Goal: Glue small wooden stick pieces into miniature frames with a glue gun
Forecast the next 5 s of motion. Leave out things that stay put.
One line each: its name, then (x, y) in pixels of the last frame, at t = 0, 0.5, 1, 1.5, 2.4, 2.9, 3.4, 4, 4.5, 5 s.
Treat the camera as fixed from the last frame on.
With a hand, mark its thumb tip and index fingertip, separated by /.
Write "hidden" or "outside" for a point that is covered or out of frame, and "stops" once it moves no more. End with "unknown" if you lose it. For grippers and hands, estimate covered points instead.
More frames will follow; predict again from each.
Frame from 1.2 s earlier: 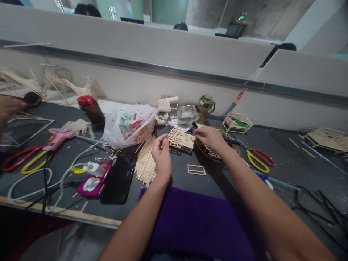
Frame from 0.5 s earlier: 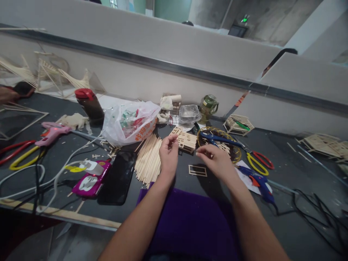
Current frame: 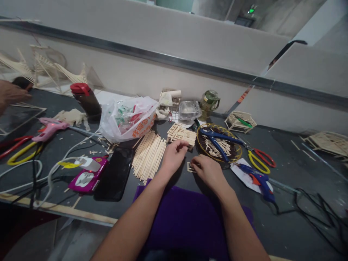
small wooden flower-shaped piece: (192, 159) (191, 166) stops
small wooden flower-shaped piece: hidden hidden hidden hidden (187, 135) (197, 167) (195, 165) (194, 166) (194, 166) hidden
small wooden flower-shaped piece: hidden hidden hidden hidden hidden hidden hidden hidden (192, 134) (198, 160)
left hand: (187, 148)/(189, 146) (186, 147)/(189, 145) (170, 136)/(171, 134) (171, 136)/(172, 133) (162, 135)/(161, 132) (176, 138)/(175, 136) (177, 139)/(177, 136) (174, 138)/(174, 135) (178, 141)/(179, 137) (198, 161)/(199, 162)
right hand: (193, 163)/(193, 166) (198, 159)/(194, 158) (193, 135)/(191, 135) (200, 142)/(200, 142) (190, 135)/(191, 137) (201, 168)/(198, 167) (198, 167)/(195, 165) (198, 133)/(195, 132) (194, 136)/(191, 136) (203, 163)/(196, 160)

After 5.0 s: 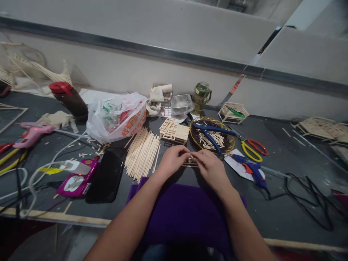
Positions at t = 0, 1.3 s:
left hand: (190, 155)/(191, 156) (188, 149)/(189, 148)

